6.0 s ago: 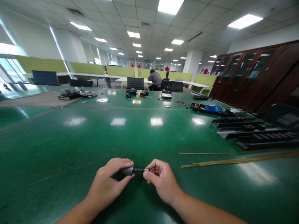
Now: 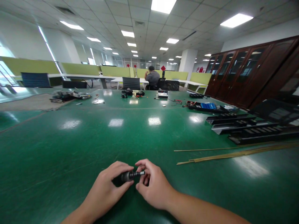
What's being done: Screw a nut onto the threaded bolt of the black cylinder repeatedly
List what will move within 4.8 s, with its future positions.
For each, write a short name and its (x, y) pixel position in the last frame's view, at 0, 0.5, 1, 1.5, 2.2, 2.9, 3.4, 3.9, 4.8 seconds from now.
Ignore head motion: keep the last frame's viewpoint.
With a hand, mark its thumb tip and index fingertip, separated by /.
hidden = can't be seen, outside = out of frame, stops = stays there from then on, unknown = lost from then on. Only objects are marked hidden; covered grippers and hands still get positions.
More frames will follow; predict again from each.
black cylinder with threaded bolt: (127, 177) (128, 178) (129, 179) (128, 186) (127, 186) (126, 184) (125, 182) (124, 180) (122, 177)
left hand: (130, 180)/(133, 170) (131, 180)/(133, 173) (131, 181)/(134, 173) (131, 189)/(133, 180) (130, 189)/(132, 180) (130, 186)/(131, 177) (127, 185)/(130, 175) (127, 183)/(129, 173) (124, 179)/(126, 169)
right hand: (140, 186)/(137, 166) (139, 185)/(136, 172) (139, 184)/(135, 176) (137, 190)/(136, 185) (136, 189)/(137, 185) (136, 190)/(137, 184) (137, 187)/(138, 182) (136, 185)/(139, 180) (137, 179)/(142, 176)

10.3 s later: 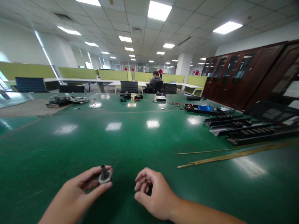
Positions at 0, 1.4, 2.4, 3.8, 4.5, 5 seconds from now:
black cylinder with threaded bolt: (105, 176) (123, 197) (122, 196) (120, 194) (119, 193) (117, 191)
left hand: (108, 182)/(107, 167) (126, 202)/(129, 189) (125, 202)/(126, 189) (123, 199)/(124, 186) (121, 198)/(123, 184) (120, 196)/(121, 182)
right hand: (136, 198)/(135, 183) (131, 201)/(128, 194) (132, 202)/(128, 196) (132, 198)/(130, 193) (133, 193)/(132, 190) (135, 190)/(134, 189)

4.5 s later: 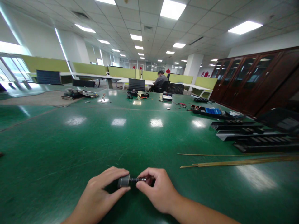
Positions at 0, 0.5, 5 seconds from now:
right hand: (138, 184)/(137, 181) (140, 182)/(139, 180) (133, 204)/(128, 199)

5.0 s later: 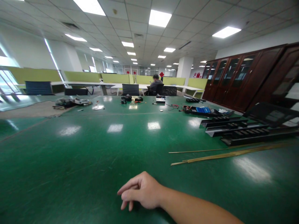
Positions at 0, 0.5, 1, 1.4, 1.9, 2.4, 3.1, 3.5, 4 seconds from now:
black cylinder with threaded bolt: hidden hidden (90, 165) (119, 180) (116, 188) (118, 190) (118, 191) (117, 190) (115, 187)
right hand: (120, 199)/(117, 197) (119, 203)/(117, 195) (128, 186)/(128, 171) (133, 189)/(132, 171) (128, 194)/(126, 180) (127, 195)/(124, 188) (125, 195)/(125, 190) (126, 193)/(125, 189) (126, 191)/(126, 186)

